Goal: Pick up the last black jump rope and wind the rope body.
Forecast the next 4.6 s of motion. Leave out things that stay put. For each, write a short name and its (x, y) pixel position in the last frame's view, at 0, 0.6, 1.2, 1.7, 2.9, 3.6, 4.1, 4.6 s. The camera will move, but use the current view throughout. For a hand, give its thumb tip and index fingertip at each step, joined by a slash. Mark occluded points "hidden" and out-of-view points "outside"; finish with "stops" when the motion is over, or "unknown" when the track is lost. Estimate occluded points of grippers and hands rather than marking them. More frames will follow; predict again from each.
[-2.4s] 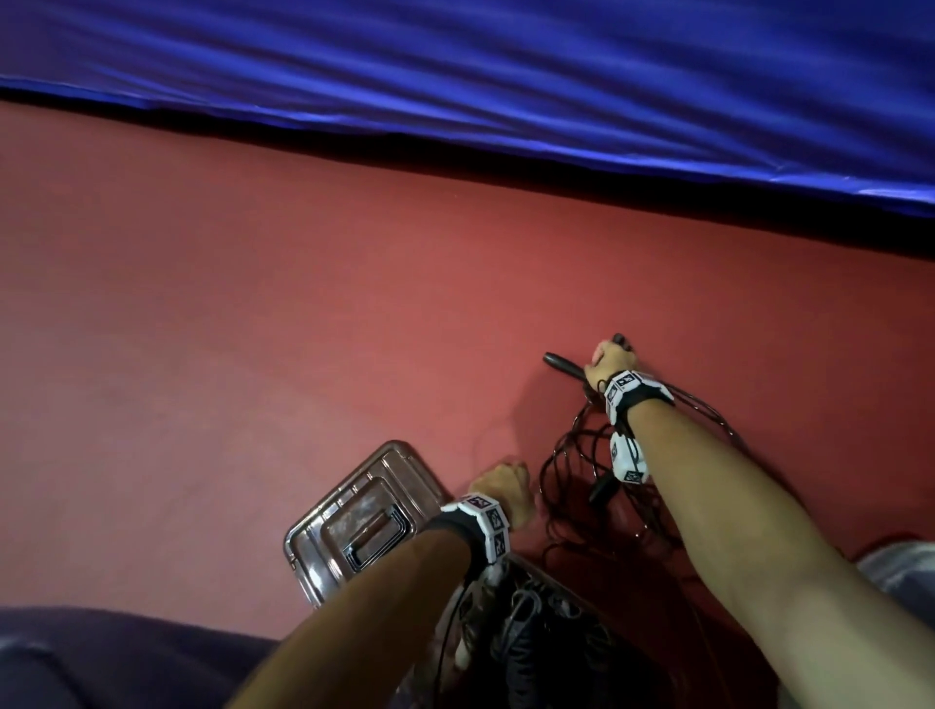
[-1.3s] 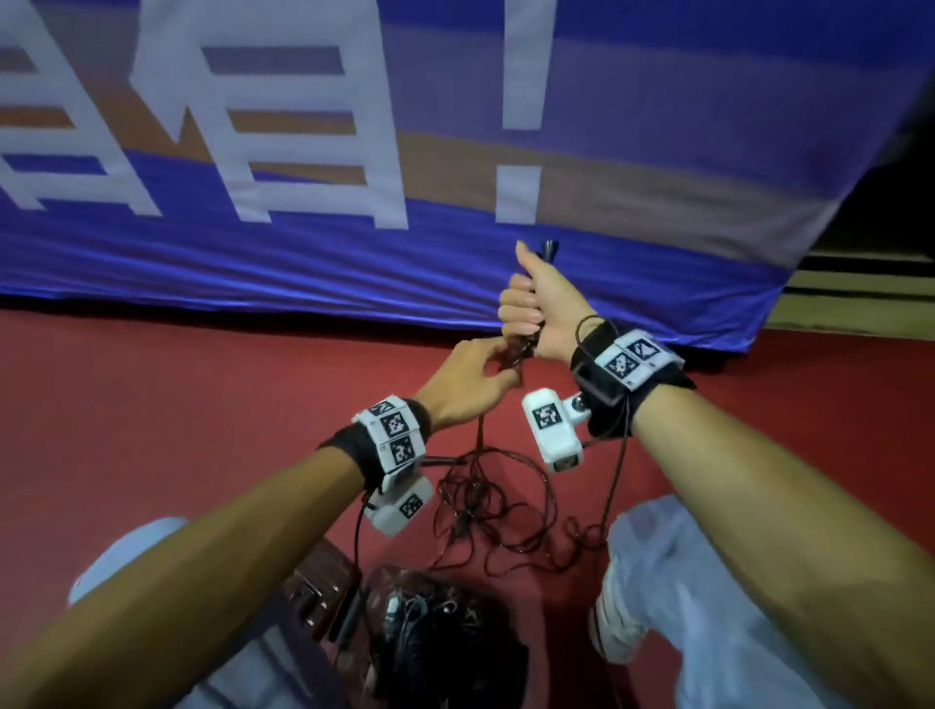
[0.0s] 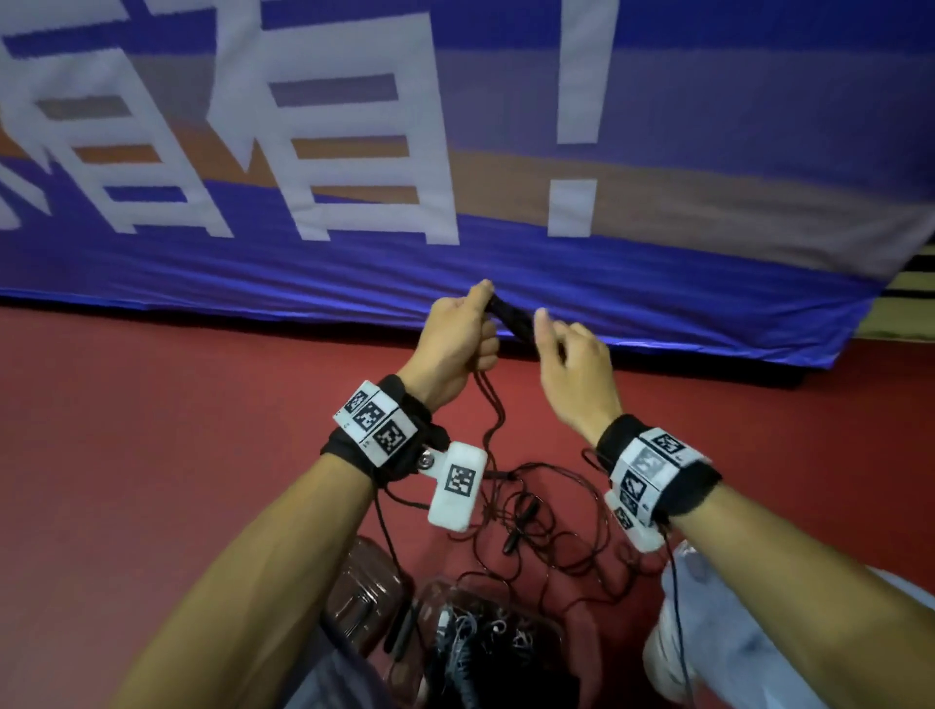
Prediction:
black jump rope: (511, 320) (467, 311) (498, 338) (465, 378) (454, 395) (448, 389) (481, 426) (453, 342)
left hand: (489, 285)/(473, 312) (422, 277)/(420, 321) (456, 339)/(440, 274) (469, 352)/(432, 358) (448, 384)/(427, 394) (443, 396)/(425, 398) (469, 410)/(455, 407) (457, 321)/(430, 357)
right hand: (537, 317)/(549, 363) (457, 326)/(467, 370) (477, 339)/(501, 379) (453, 385)/(505, 415) (503, 353)/(523, 370) (446, 429)/(463, 439) (478, 398)/(502, 433) (472, 352)/(462, 375)

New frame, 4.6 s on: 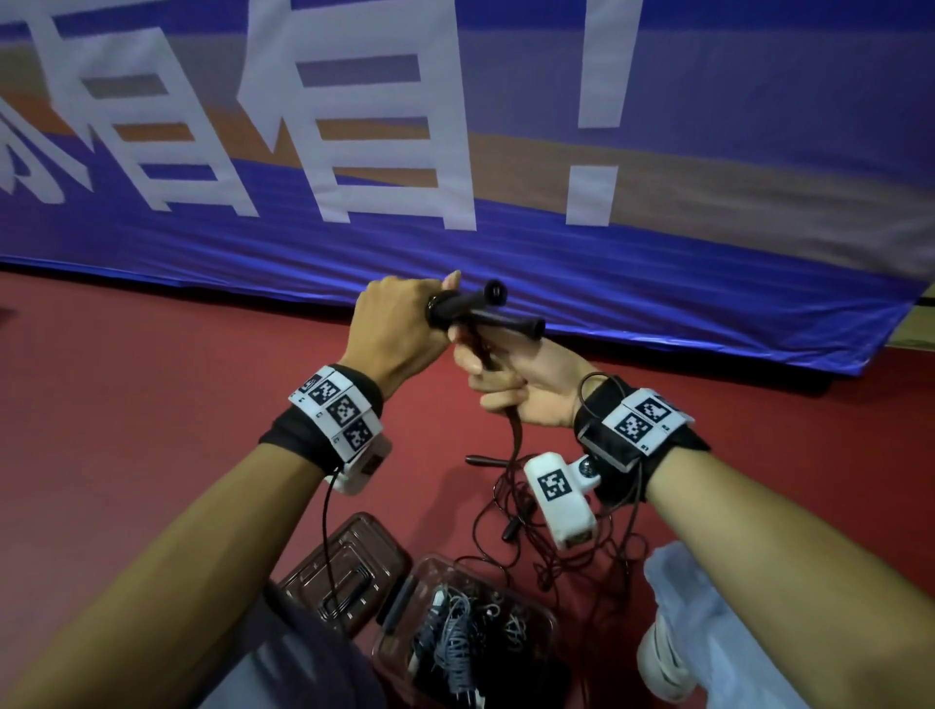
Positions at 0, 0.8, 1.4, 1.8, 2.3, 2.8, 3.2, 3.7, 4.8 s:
black jump rope: (451, 310) (481, 386) (483, 394) (469, 367) (467, 312) (459, 338) (467, 389) (460, 391) (470, 370)
left hand: (457, 290)/(428, 324) (481, 386)/(456, 383) (455, 381)/(449, 370) (485, 312)/(451, 338) (476, 328)/(453, 345) (452, 353)/(436, 359) (451, 395)/(434, 399) (442, 378)/(431, 381) (475, 342)/(448, 349)
right hand: (469, 320)/(457, 341) (478, 379)/(509, 386) (469, 371)/(495, 401) (466, 333)/(465, 392) (495, 304)/(477, 346) (473, 363)/(470, 394) (473, 391)/(495, 377) (461, 416)/(497, 406) (469, 332)/(487, 394)

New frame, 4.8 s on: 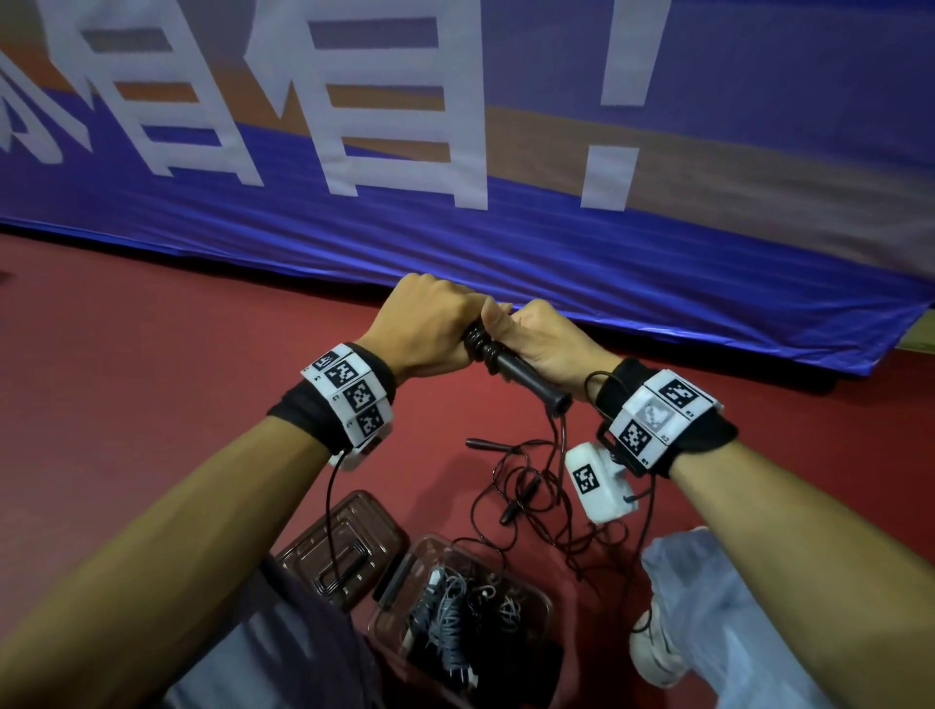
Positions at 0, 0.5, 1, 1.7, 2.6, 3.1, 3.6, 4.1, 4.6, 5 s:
black jump rope: (485, 348) (468, 288) (478, 326) (470, 361) (468, 344) (478, 308) (463, 318) (468, 366) (474, 358) (467, 331)
left hand: (490, 321)/(463, 325) (452, 309)/(439, 316) (458, 343)/(441, 348) (445, 357)/(437, 351) (453, 344)/(456, 331) (457, 312)/(457, 317) (441, 326)/(430, 322) (442, 355)/(437, 350) (445, 336)/(447, 334) (466, 309)/(459, 312)
right hand: (490, 307)/(501, 374) (491, 282)/(486, 321) (502, 341)/(506, 354) (471, 383)/(510, 339) (450, 368)/(502, 380) (510, 268)/(501, 337) (477, 344)/(465, 361) (473, 390)/(511, 362) (464, 400)/(482, 390) (469, 322)/(474, 376)

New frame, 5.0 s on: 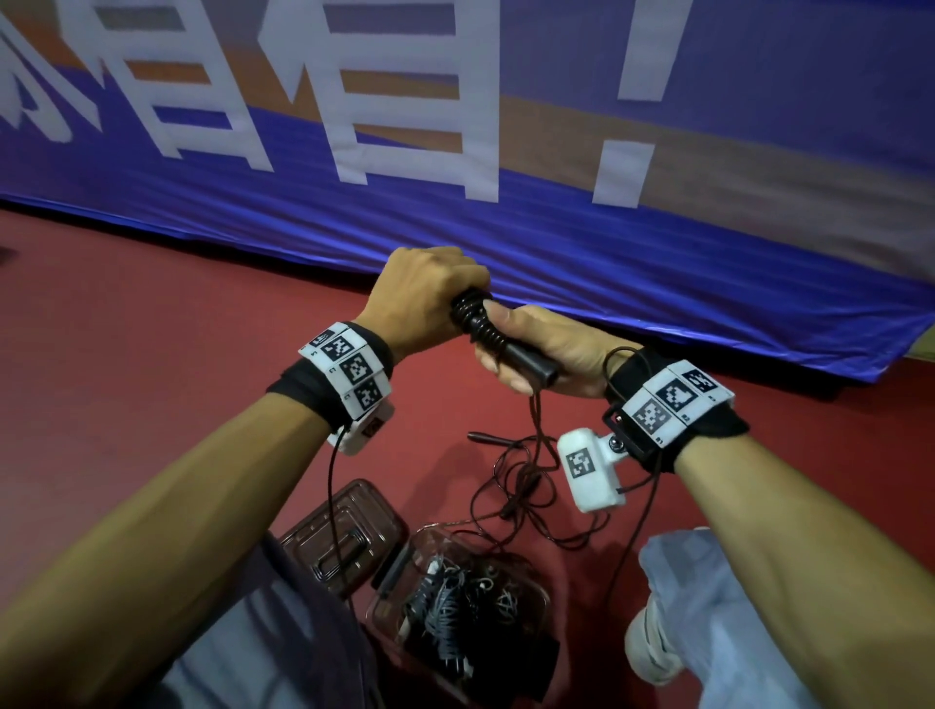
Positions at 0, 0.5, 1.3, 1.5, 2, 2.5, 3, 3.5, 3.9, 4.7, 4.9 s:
black jump rope: (479, 322) (491, 300) (475, 351) (477, 353) (478, 326) (482, 344) (476, 299) (484, 326) (489, 333) (511, 381) (508, 372)
left hand: (477, 300)/(471, 303) (478, 299)/(476, 301) (445, 353)/(436, 347) (441, 349)/(439, 345) (439, 310)/(446, 310) (462, 321)/(457, 317) (455, 307)/(447, 315) (454, 343)/(442, 331) (448, 347)/(441, 344) (476, 371)/(472, 367) (486, 344)/(480, 337)
right hand: (483, 311)/(485, 367) (531, 244)/(506, 343) (492, 346)/(508, 365) (494, 345)/(519, 354) (499, 340)/(519, 334) (494, 369)/(496, 391) (506, 267)/(489, 332) (504, 343)/(493, 340) (514, 348)/(507, 360) (526, 408)/(559, 383) (512, 408)/(547, 406)

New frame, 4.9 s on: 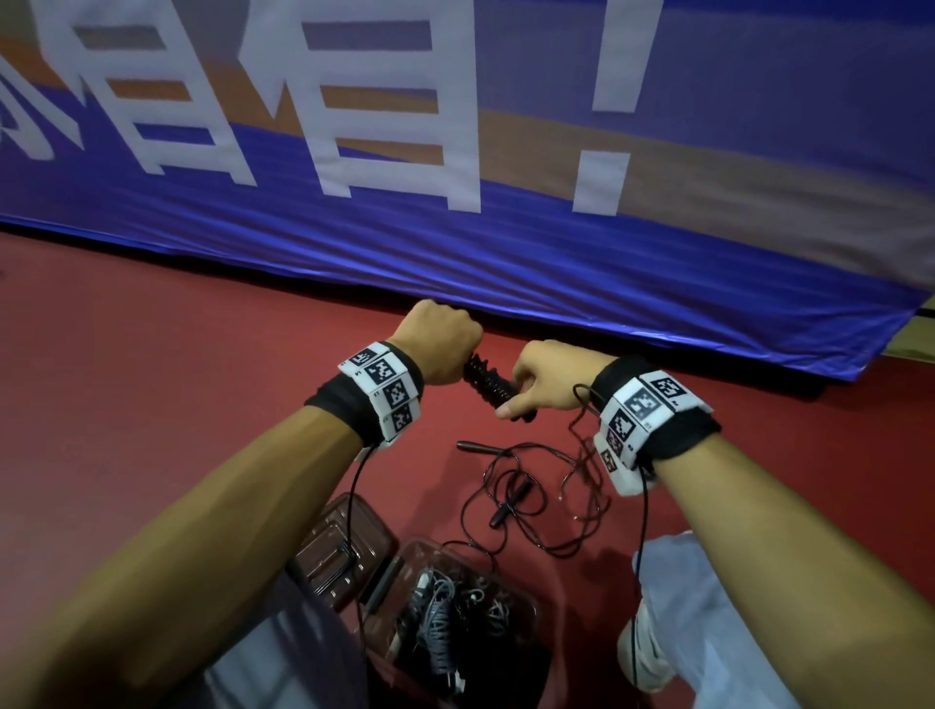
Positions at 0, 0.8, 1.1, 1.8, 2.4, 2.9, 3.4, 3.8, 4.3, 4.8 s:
black jump rope: (488, 382) (460, 321) (455, 295) (463, 324) (478, 352) (482, 378) (468, 365) (460, 341) (456, 284) (458, 314)
left hand: (465, 354)/(460, 348) (451, 302)/(446, 300) (433, 307)/(427, 317) (434, 344)/(423, 338) (447, 365)/(440, 359) (445, 367)/(443, 359) (432, 338)/(433, 338) (445, 321)/(440, 323) (426, 305)/(418, 318) (423, 333)/(414, 326)
right hand: (492, 418)/(528, 415) (475, 302)/(488, 376) (496, 257)/(501, 320) (470, 297)/(483, 344) (480, 329)/(532, 369) (495, 408)/(505, 385) (479, 413)/(508, 413) (462, 374)/(494, 404) (498, 240)/(496, 313) (521, 295)/(479, 315)

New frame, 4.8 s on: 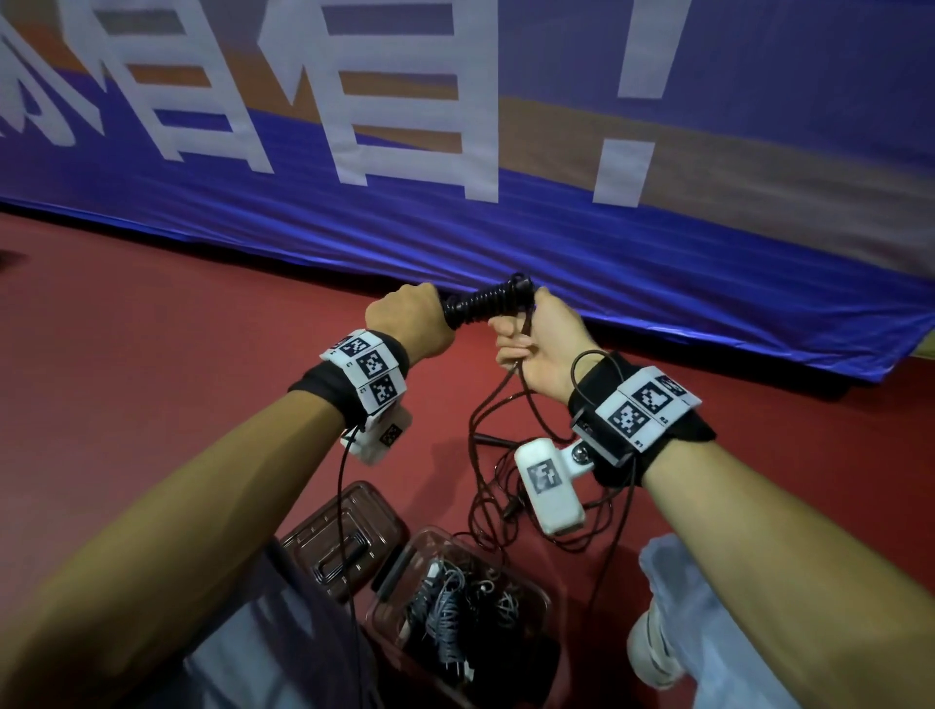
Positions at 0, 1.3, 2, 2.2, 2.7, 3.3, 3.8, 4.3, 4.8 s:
black jump rope: (478, 304) (495, 359) (501, 382) (489, 378) (486, 372) (458, 329) (463, 289) (475, 323) (490, 340)
left hand: (441, 322)/(432, 315) (446, 358)/(442, 355) (471, 359)/(464, 353) (464, 346)/(457, 343) (456, 340)/(457, 336) (435, 312)/(437, 308) (431, 316)/(428, 327) (430, 327)/(426, 328) (448, 332)/(448, 338)
right hand: (542, 286)/(499, 306) (527, 385)/(548, 380) (521, 420)/(535, 401) (502, 422)/(544, 404) (503, 438)/(531, 435) (480, 334)/(501, 389) (530, 250)/(501, 311) (513, 332)/(496, 337) (519, 315)/(510, 372)

